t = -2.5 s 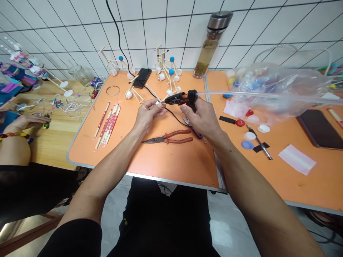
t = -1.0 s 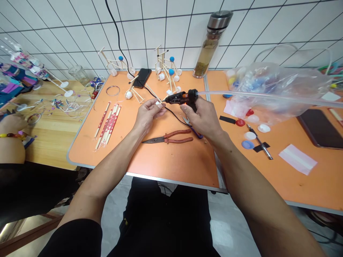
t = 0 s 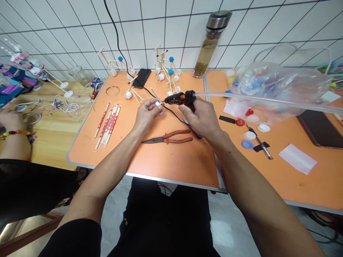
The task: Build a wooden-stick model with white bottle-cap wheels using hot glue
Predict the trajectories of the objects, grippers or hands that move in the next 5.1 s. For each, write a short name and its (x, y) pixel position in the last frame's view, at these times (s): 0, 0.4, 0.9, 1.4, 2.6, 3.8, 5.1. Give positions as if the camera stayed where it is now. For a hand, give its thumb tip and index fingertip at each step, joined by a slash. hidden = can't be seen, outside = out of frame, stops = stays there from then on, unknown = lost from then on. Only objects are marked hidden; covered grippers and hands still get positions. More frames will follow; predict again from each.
black hot glue gun: (181, 99) (181, 99) (181, 99) (186, 96) (193, 91) (197, 90) (202, 87)
long translucent glue stick: (263, 100) (263, 101) (262, 110) (265, 99) (266, 101) (253, 103) (258, 108)
right hand: (178, 105)/(177, 103) (177, 105)/(176, 100) (177, 104)/(175, 101) (181, 101)/(181, 98) (190, 97)/(188, 99) (193, 96)/(190, 97) (198, 93)/(193, 92)

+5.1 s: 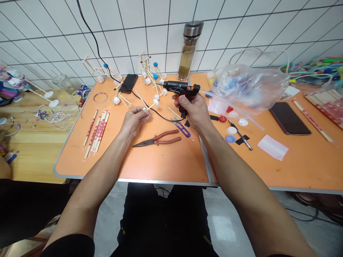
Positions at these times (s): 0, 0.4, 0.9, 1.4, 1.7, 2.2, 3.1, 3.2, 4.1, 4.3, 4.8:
black hot glue gun: (183, 90) (183, 90) (183, 89) (183, 90) (182, 90) (182, 90) (185, 89) (185, 89) (183, 89) (179, 89) (173, 91)
wooden-stick axle with two white caps: (150, 107) (150, 107) (150, 107) (150, 107) (150, 107) (150, 107) (157, 120) (157, 121) (157, 128) stops
long translucent glue stick: (232, 106) (230, 106) (230, 104) (230, 105) (229, 105) (229, 106) (231, 109) (231, 109) (230, 108) (228, 109) (216, 115)
left hand: (149, 110)/(146, 109) (150, 110)/(146, 110) (149, 111)/(146, 110) (149, 111)/(146, 110) (150, 110)/(146, 110) (151, 110)/(146, 110) (155, 124)/(152, 119) (155, 125)/(152, 120) (145, 117)/(147, 110) (164, 103)/(159, 100) (173, 94)/(169, 96)
right hand: (179, 96)/(177, 95) (178, 97)/(175, 95) (180, 95)/(177, 97) (180, 96)/(176, 96) (179, 95)/(176, 96) (180, 95)/(175, 96) (182, 94)/(179, 94) (182, 94)/(179, 94) (180, 95)/(176, 95) (176, 96)/(174, 95) (169, 99)/(168, 96)

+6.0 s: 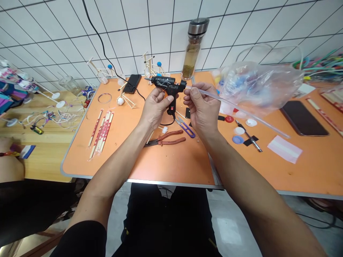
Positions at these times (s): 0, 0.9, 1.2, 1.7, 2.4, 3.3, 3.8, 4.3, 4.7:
black hot glue gun: (170, 88) (173, 88) (175, 87) (175, 88) (167, 89) (182, 91) (179, 95) (183, 99) (185, 101)
wooden-stick axle with two white caps: (162, 130) (162, 130) (162, 130) (162, 130) (162, 130) (162, 130) (162, 130) (155, 131) (156, 130)
long translucent glue stick: (235, 106) (243, 102) (241, 101) (250, 101) (229, 95) (227, 111) (224, 111) (227, 116) (231, 117)
left hand: (178, 92)/(170, 86) (181, 95)/(172, 85) (181, 95)/(172, 83) (180, 93)/(171, 81) (173, 95)/(165, 89) (154, 97)/(150, 92) (149, 125)/(153, 119) (148, 130)/(157, 125) (151, 128)/(158, 126)
right hand: (193, 86)/(193, 88) (195, 85)/(194, 92) (195, 85)/(193, 89) (193, 85)/(192, 88) (169, 106)/(174, 101) (174, 104)/(180, 101) (180, 104)/(185, 101) (184, 102)/(190, 103) (187, 104)/(196, 102)

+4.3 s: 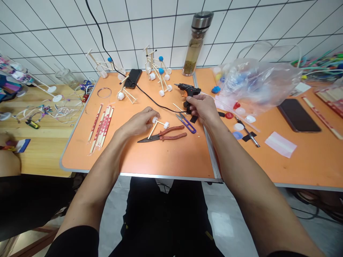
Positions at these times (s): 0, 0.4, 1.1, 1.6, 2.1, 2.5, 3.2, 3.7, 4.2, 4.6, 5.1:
wooden-stick axle with two white caps: (159, 124) (159, 124) (159, 122) (156, 122) (156, 123) (156, 123) (156, 123) (156, 123) (156, 122) (156, 118) (157, 111)
short wooden stick: (177, 108) (177, 108) (177, 108) (176, 107) (170, 97) (158, 108) (164, 107) (180, 101) (167, 111) (167, 110) (176, 105)
long translucent glue stick: (229, 111) (233, 112) (236, 114) (233, 114) stops
left hand: (149, 125)/(159, 120) (152, 123)/(159, 121) (153, 122)/(156, 120) (150, 122)/(155, 119) (146, 118)/(155, 112) (165, 110)/(162, 107) (160, 98)/(154, 108) (145, 119)/(150, 109) (149, 124)/(156, 120) (152, 121)/(155, 118) (157, 114)/(157, 110)
right hand: (185, 98)/(192, 99) (188, 100)/(197, 98) (193, 102)/(197, 97) (182, 108)/(177, 104) (174, 104)/(169, 104) (163, 114)/(165, 121) (161, 111)/(162, 106) (179, 89)/(178, 98) (167, 115)/(168, 121) (166, 116)/(165, 116) (165, 115)/(165, 106)

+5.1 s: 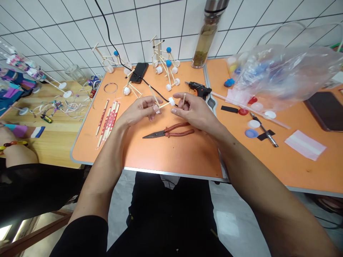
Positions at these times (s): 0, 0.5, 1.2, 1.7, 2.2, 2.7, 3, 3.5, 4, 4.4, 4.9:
wooden-stick axle with two white caps: (163, 106) (164, 107) (161, 107) (164, 112) (165, 113) stops
short wooden stick: (184, 100) (184, 101) (180, 104) (183, 99) (176, 102) (175, 104) stops
left hand: (163, 109)/(163, 105) (163, 108)/(164, 108) (166, 111)/(164, 108) (168, 115)/(167, 113) (171, 117)/(169, 114) stops
right hand: (172, 110)/(171, 101) (170, 110)/(171, 105) (168, 112)/(169, 105) (177, 97)/(182, 98) (169, 99)/(175, 100) (167, 100)/(173, 102) (167, 100)/(172, 102) (168, 102)/(171, 102) (169, 103)/(172, 102) stops

